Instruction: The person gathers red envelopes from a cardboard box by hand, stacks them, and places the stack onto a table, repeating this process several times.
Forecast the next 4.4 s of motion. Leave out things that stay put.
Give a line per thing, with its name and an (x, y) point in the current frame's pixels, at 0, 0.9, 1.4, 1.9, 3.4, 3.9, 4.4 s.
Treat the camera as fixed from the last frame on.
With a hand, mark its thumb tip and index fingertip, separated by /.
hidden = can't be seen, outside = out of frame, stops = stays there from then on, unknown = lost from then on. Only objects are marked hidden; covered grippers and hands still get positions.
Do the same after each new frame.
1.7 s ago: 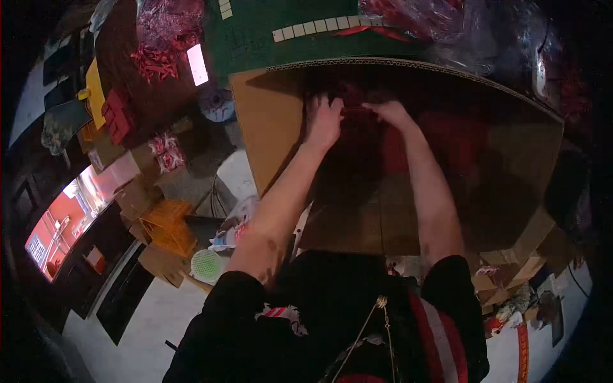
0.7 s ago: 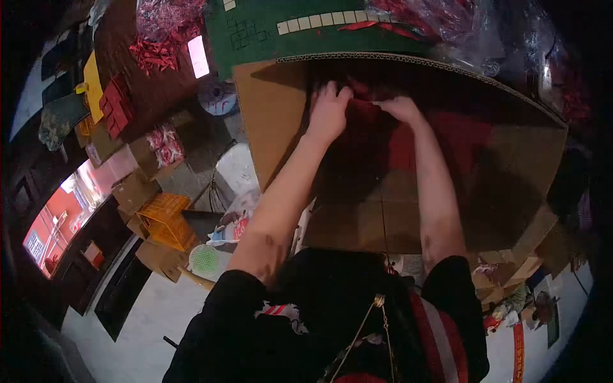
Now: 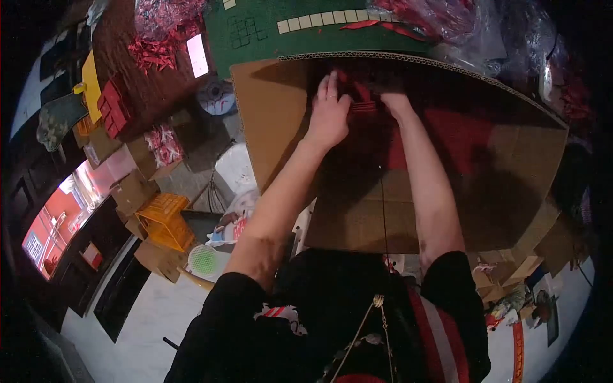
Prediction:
stack of red envelopes: (362, 103) (359, 105) (362, 110) (364, 119) (362, 120) (364, 119) (364, 123)
left hand: (341, 114)/(347, 101) (343, 121)/(342, 90) (342, 115)/(346, 98) (349, 134)/(351, 112) (347, 134)/(340, 110) (351, 130)/(345, 107) (356, 139)/(344, 107)
right hand: (369, 85)/(373, 81) (364, 78)/(373, 69) (380, 99)/(379, 98) (362, 80)/(374, 67) (381, 81)/(386, 71) (387, 109)/(384, 107) (365, 71)/(370, 59)

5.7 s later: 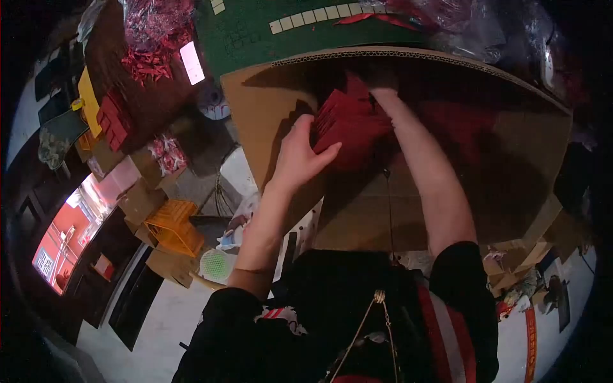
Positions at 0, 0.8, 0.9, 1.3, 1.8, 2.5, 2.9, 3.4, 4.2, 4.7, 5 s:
stack of red envelopes: (351, 129) (357, 221) (336, 249) (259, 320) (224, 331) (235, 337) (245, 335) (239, 326) (108, 186) (117, 94) (125, 83)
left hand: (338, 145)/(317, 120) (336, 205)/(325, 122) (319, 239)/(320, 158) (247, 294)/(206, 255) (228, 302)/(213, 267) (237, 307)/(223, 263) (236, 318)/(202, 287) (224, 311)/(206, 289) (108, 182)/(114, 171) (177, 185)/(178, 184) (189, 198)/(191, 196)
right hand: (354, 67)/(367, 53) (418, 170)/(409, 146) (414, 193)/(403, 165) (283, 299)/(300, 255) (261, 357)/(251, 296) (261, 347)/(243, 325) (253, 320)/(259, 288) (245, 300)/(246, 272) (122, 174)/(128, 157) (123, 89)/(132, 79) (131, 80)/(142, 72)

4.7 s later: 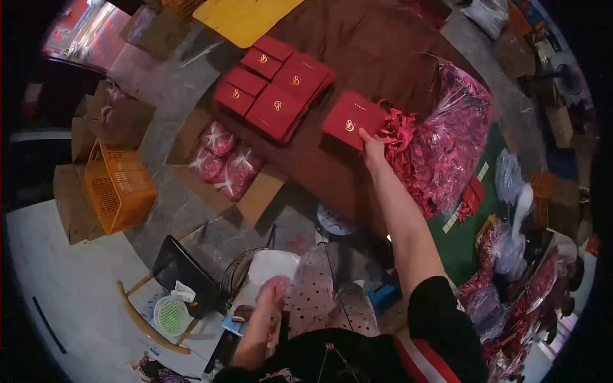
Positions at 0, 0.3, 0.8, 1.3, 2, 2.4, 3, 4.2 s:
stack of red envelopes: (354, 120) (346, 104) (341, 103) (345, 109) stops
left hand: (276, 274)/(280, 275) (277, 297)/(281, 297) (279, 289)/(282, 292) (298, 288)/(301, 288) (407, 375)/(410, 370) (442, 373)/(442, 369) (417, 365)/(419, 360) (398, 339)/(401, 337)
right hand: (360, 129)/(364, 128) (350, 112)/(352, 117) (351, 106)/(362, 121) (348, 249)/(346, 249) outside/(410, 382) (425, 370)/(425, 365) (410, 340)/(412, 335) (407, 332)/(411, 327)

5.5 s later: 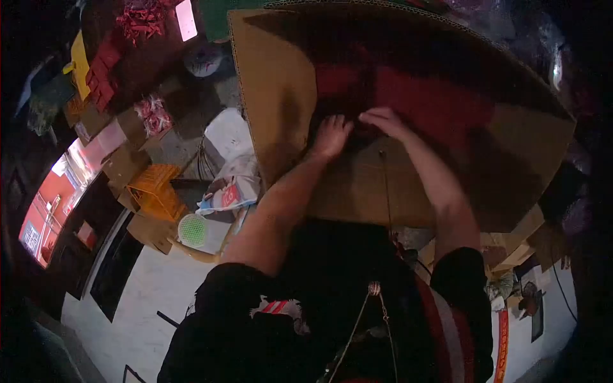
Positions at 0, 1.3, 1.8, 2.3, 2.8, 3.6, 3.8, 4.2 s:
right hand: (364, 117)/(361, 115) (363, 35)/(361, 33) (358, 51)/(363, 32) (366, 53)/(363, 43) (371, 48)/(366, 36) (362, 45)/(355, 31) (363, 48)/(360, 33) (358, 40)/(348, 26)

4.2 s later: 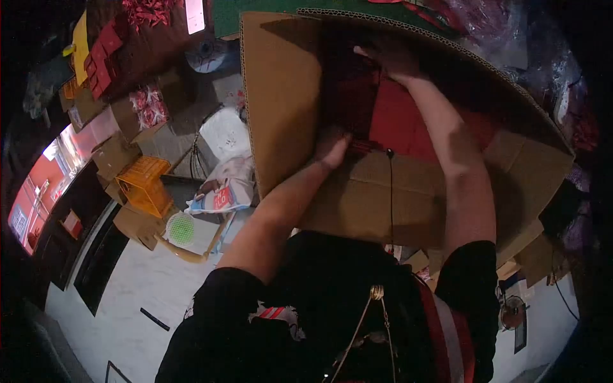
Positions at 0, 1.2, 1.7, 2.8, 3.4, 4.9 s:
stack of red envelopes: (350, 114) (349, 114) (358, 131) (361, 166) (353, 165) (377, 204)
left hand: (351, 133)/(347, 130) (347, 138)/(345, 133) (351, 156)/(354, 144) (340, 183)/(340, 169) (332, 182)/(331, 169) (345, 258)/(345, 239)
right hand: (373, 55)/(365, 39) (403, 40)/(391, 27) (377, 69)/(377, 58) (357, 70)/(356, 59) (359, 52)/(363, 34) (433, 118)/(440, 82)

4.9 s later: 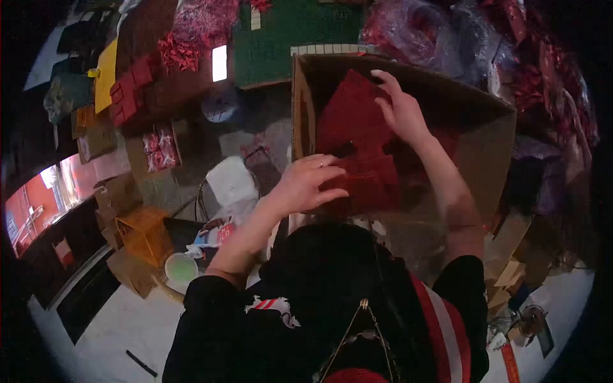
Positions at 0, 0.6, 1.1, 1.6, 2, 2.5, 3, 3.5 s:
stack of red envelopes: (357, 148) (270, 236) (215, 220) (195, 218) (196, 222) (204, 188) (167, 167) (182, 138)
left hand: (344, 194)/(341, 174) (251, 245)/(247, 208) (200, 226)/(189, 197) (183, 231)/(180, 206) (192, 234)/(182, 207) (191, 193)/(191, 173) (152, 170)/(158, 162) (163, 142)/(171, 136)
right hand: (379, 99)/(376, 77) (268, 201)/(257, 189) (208, 173)/(218, 179) (196, 219)/(211, 177) (198, 207)/(211, 179) (207, 154)/(212, 152) (181, 172)/(191, 155) (194, 145)/(206, 137)

